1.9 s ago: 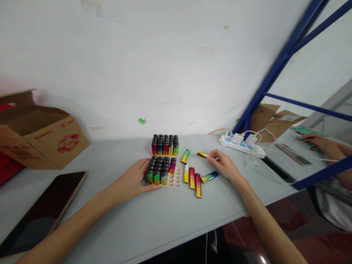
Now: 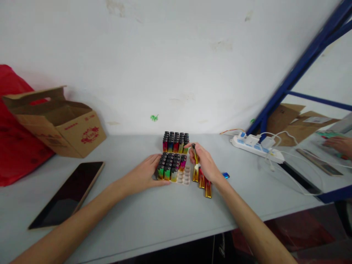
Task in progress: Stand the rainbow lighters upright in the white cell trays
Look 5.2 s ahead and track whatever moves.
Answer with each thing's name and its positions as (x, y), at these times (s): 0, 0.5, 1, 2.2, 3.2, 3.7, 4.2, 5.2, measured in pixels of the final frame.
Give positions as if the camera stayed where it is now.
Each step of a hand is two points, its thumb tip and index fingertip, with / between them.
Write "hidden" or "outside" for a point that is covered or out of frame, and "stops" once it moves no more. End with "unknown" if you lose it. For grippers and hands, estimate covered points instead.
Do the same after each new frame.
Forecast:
gold-yellow gradient lighter: (195, 155) (184, 167) (182, 169) (182, 169) (182, 169) (182, 169) hidden hidden
green and gold lighter: (197, 153) (197, 153) (197, 153) (203, 142) (199, 158) (196, 155) (185, 172) (181, 170)
right hand: (193, 142)/(187, 154) (179, 164)/(188, 166) (177, 168)/(187, 171) (195, 139)/(197, 144) (190, 154)/(199, 163) (188, 152)/(193, 161) (177, 172)/(188, 181) (210, 172)/(211, 171)

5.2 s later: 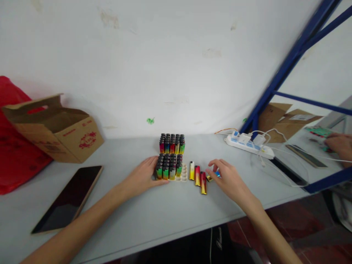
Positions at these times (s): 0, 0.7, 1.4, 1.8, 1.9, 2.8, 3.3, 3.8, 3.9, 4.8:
red and gold lighter: (203, 183) (205, 166) (195, 151) (195, 153) (195, 153) (182, 173) (178, 173) stops
right hand: (206, 170)/(206, 169) (200, 167)/(199, 165) (185, 147)/(192, 157) (185, 149)/(192, 159) (185, 149)/(191, 159) (176, 175)/(182, 178) (199, 157)/(197, 162) (187, 162)/(186, 163) (187, 163)/(187, 163) (187, 179)/(184, 158)

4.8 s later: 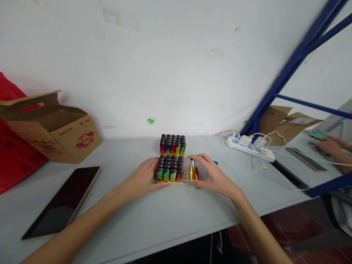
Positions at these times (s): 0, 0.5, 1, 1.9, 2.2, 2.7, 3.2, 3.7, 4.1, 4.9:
white and gold lighter: (192, 169) (192, 145) (196, 145) (189, 161) (187, 159) (186, 161) stops
blue and gold lighter: (216, 164) (216, 164) (216, 164) (216, 164) (216, 164) (216, 164) (214, 167) (197, 141) (200, 153) (201, 154)
right hand: (188, 181)/(185, 159) (187, 143)/(188, 137) (186, 143)/(190, 148) (181, 152)/(190, 161) (179, 155)/(190, 162) (180, 163)/(185, 163) (210, 164)/(210, 156) (191, 143)/(194, 144) (195, 139)/(197, 156) (196, 142)/(198, 158)

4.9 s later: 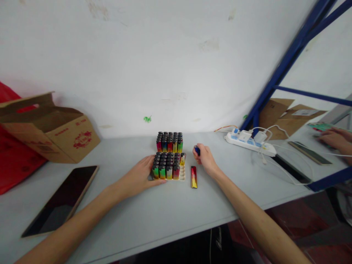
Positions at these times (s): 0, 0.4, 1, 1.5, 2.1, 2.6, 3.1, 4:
blue and gold lighter: (197, 150) (190, 148) (183, 160) stops
red and gold lighter: (194, 177) (194, 177) (194, 177) (194, 177) (194, 177) (202, 159) (196, 148) (200, 149)
right hand: (193, 139)/(196, 155) (187, 146)/(187, 151) (182, 157)/(185, 157) (183, 161)/(184, 160) (183, 160)/(193, 166) (204, 163)/(199, 159) (188, 145)/(195, 154) (190, 146)/(196, 156)

